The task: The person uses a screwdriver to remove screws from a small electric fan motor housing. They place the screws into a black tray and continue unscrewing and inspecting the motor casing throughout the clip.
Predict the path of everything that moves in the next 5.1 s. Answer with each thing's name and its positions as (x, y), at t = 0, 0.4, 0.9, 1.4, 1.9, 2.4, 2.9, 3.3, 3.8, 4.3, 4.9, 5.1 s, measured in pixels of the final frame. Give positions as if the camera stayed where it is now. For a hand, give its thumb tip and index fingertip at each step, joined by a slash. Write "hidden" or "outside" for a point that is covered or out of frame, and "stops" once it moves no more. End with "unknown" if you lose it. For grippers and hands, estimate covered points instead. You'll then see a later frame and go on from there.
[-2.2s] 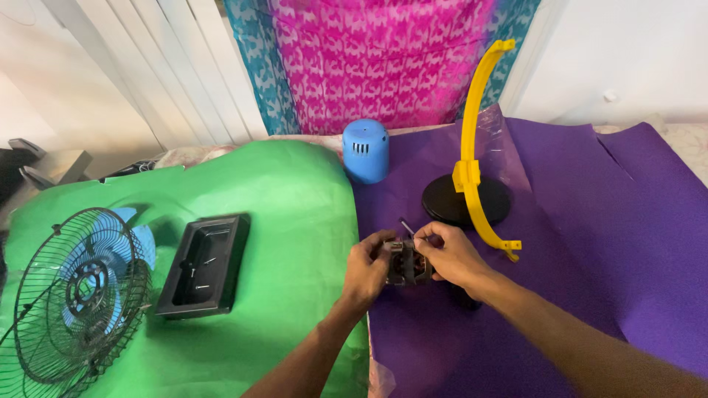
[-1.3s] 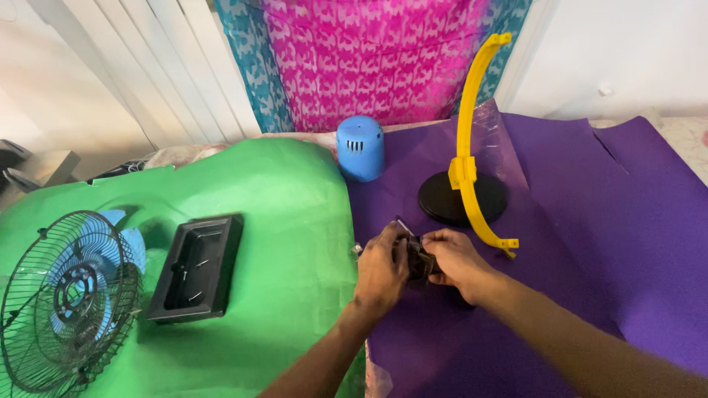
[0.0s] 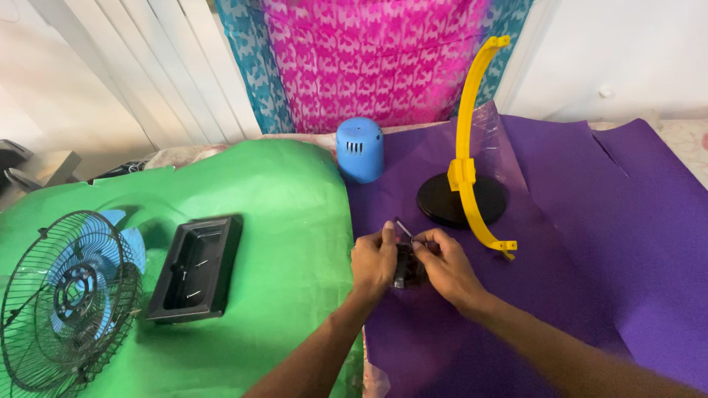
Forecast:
left hand: (390, 224)/(392, 239) (396, 232)/(394, 228) (395, 227)/(395, 243) (397, 235)/(397, 229) (392, 242)/(394, 231) (393, 239)/(393, 234) (381, 236)/(387, 229) (390, 241)/(386, 233) (378, 231)/(386, 229) (392, 237)/(383, 228) (392, 232)/(387, 241) (385, 227)/(382, 238)

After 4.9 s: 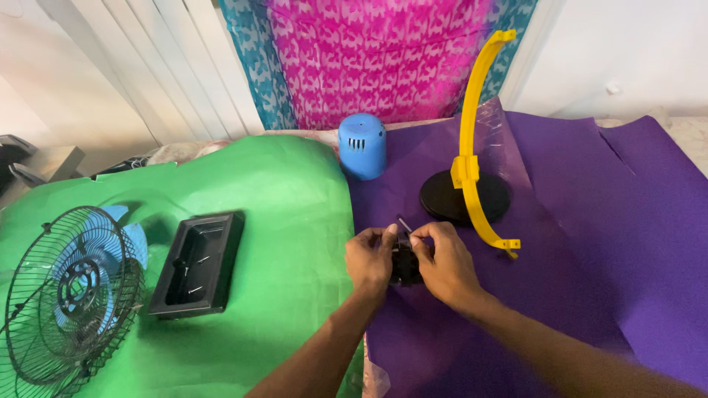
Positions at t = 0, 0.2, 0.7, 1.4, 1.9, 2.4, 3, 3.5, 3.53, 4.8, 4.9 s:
small metal fan motor: (405, 262) (406, 260) (408, 259) (396, 256) (396, 256) (396, 256) (396, 256) (396, 256) (396, 256) (387, 260) (386, 260)
black plastic tray: (198, 264) (198, 264) (198, 264) (198, 264) (198, 264) (195, 261) (230, 254) (257, 254) stops
long silver screw: hidden hidden (407, 237) (393, 221) (377, 231) hidden hidden hidden hidden (267, 219) (267, 219)
left hand: (394, 229)/(389, 238) (387, 223)/(384, 235) (388, 221)/(380, 232) (377, 215)/(380, 211) (365, 225)/(366, 221) (250, 233)/(245, 241) (269, 254)/(256, 249) (264, 242)/(268, 235) (263, 243)/(267, 235) (364, 305)/(334, 257) (368, 308)/(333, 257)
right hand: (414, 241)/(419, 239) (418, 231)/(423, 233) (420, 231)/(422, 237) (404, 226)/(402, 216) (379, 243)/(381, 225) (349, 287)/(345, 277) (339, 289)/(327, 257) (303, 274)/(290, 236) (299, 274)/(288, 236) (388, 268)/(381, 234) (387, 271)/(381, 234)

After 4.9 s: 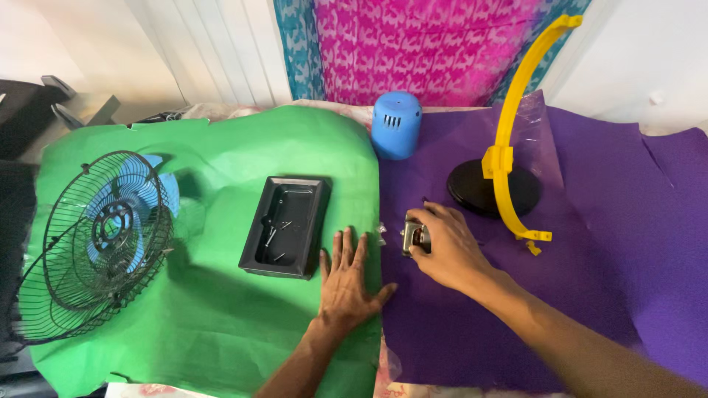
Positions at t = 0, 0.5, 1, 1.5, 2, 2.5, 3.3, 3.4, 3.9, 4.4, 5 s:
small metal fan motor: (418, 238) (421, 239) (428, 236) (431, 238) (429, 233) (363, 208) (350, 213) (350, 212) (354, 215) stops
black wire fan guards with blue blade: (101, 240) (101, 240) (101, 240) (101, 240) (101, 240) (101, 240) (105, 230) (108, 231) (99, 238) (97, 232) (161, 188)
left hand: (390, 285)/(360, 232) (383, 257)/(370, 226) (385, 283)/(366, 222) (373, 232)/(362, 193) (236, 190)/(208, 160) (194, 229)/(142, 197) (174, 232)/(178, 219) (174, 232)/(181, 213) (168, 245)/(158, 232) (166, 246)/(162, 239) (214, 217)/(214, 207)
right hand: (414, 250)/(412, 214) (412, 268)/(420, 202) (420, 270)/(428, 204) (426, 274)/(432, 206) (422, 268)/(431, 202) (364, 244)/(370, 180) (355, 247)/(358, 186) (355, 248)/(360, 187) stops

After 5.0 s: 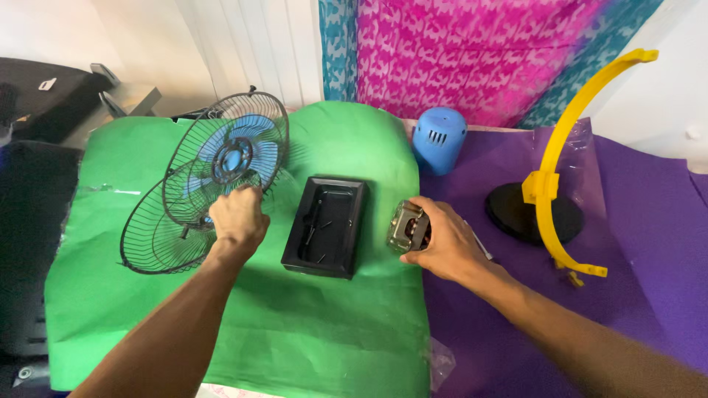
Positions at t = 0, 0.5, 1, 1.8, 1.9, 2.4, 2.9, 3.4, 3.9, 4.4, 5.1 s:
small metal fan motor: (410, 228) (457, 234) (464, 243) (465, 247) (466, 247) (478, 234) (470, 236) (465, 249) (462, 248) (466, 252) (468, 245)
black wire fan guards with blue blade: (210, 182) (223, 186) (203, 192) (200, 200) stops
left hand: (256, 216)/(258, 205) (274, 212)/(271, 203) (270, 199)/(261, 209) (314, 182)/(297, 151) (345, 185)/(338, 151) (473, 251)/(477, 217) (463, 225)/(449, 222) (483, 254)/(443, 225) (489, 252)/(455, 236) (467, 286)/(442, 218) (485, 276)/(462, 226)
right hand: (404, 260)/(413, 201) (450, 266)/(462, 209) (458, 275)/(469, 219) (461, 281)/(466, 214) (462, 283)/(467, 212) (489, 274)/(502, 225) (501, 259)/(501, 255) (506, 268)/(502, 258) (494, 260)/(487, 266) (496, 268)/(496, 258) (492, 261)/(487, 233)

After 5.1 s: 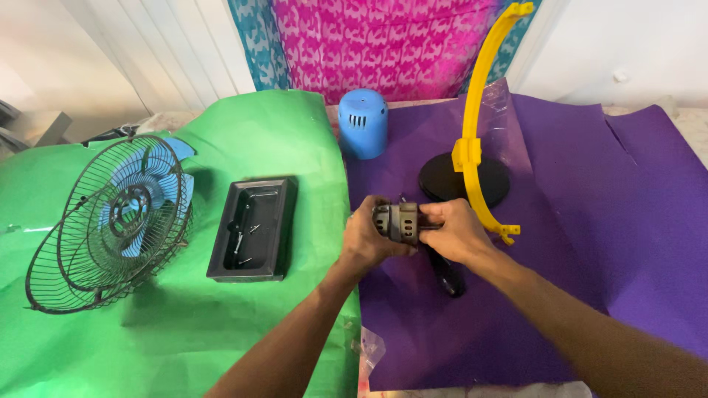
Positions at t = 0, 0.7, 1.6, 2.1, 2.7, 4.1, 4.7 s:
small metal fan motor: (397, 222) (405, 237) (402, 225) (390, 233) (392, 235) (399, 241) (398, 243)
black-handled screwdriver: (438, 263) (438, 254) (443, 190) (459, 223) (464, 223) (503, 244) (490, 247)
left hand: (413, 252)/(388, 205) (405, 278)/(388, 223) (411, 254)/(388, 201) (407, 242)/(379, 210) (382, 209)/(382, 204) (399, 212)/(402, 208) (400, 214)/(402, 212)
right hand: (422, 234)/(416, 207) (432, 233)/(431, 225) (422, 166)/(418, 144) (440, 218)/(417, 207) (420, 210)/(408, 202) (456, 222)/(447, 217) (433, 226)/(425, 225)

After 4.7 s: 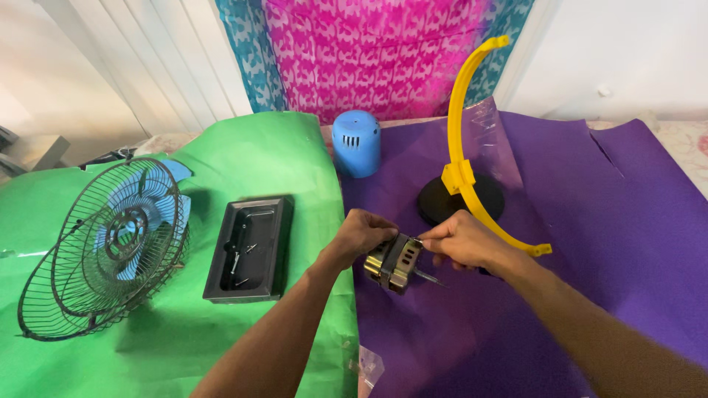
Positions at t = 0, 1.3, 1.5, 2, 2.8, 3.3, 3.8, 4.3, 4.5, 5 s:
small metal fan motor: (393, 261) (388, 261) (391, 261) (393, 261) (397, 263) (392, 264) (394, 264) (396, 259) (402, 257) (403, 248)
black-handled screwdriver: (478, 265) (471, 258) (479, 268) (499, 263) (494, 250) (479, 264) (490, 262) (476, 262) (478, 259) hidden
left hand: (393, 231)/(395, 229) (393, 226)/(388, 227) (394, 229)/(392, 226) (395, 221)/(384, 223) (389, 226)/(386, 228) (391, 235)/(398, 231) (384, 224)/(391, 227) (391, 227)/(397, 218) (390, 228)/(394, 212) (364, 242)/(362, 217)
right hand: (426, 243)/(418, 243) (422, 244)/(420, 246) (418, 242)/(424, 254) (420, 244)/(427, 245) (414, 243)/(428, 248) (419, 244)/(434, 255) (415, 242)/(424, 247) (423, 238)/(429, 250) (424, 235)/(430, 243) (402, 282)/(415, 225)

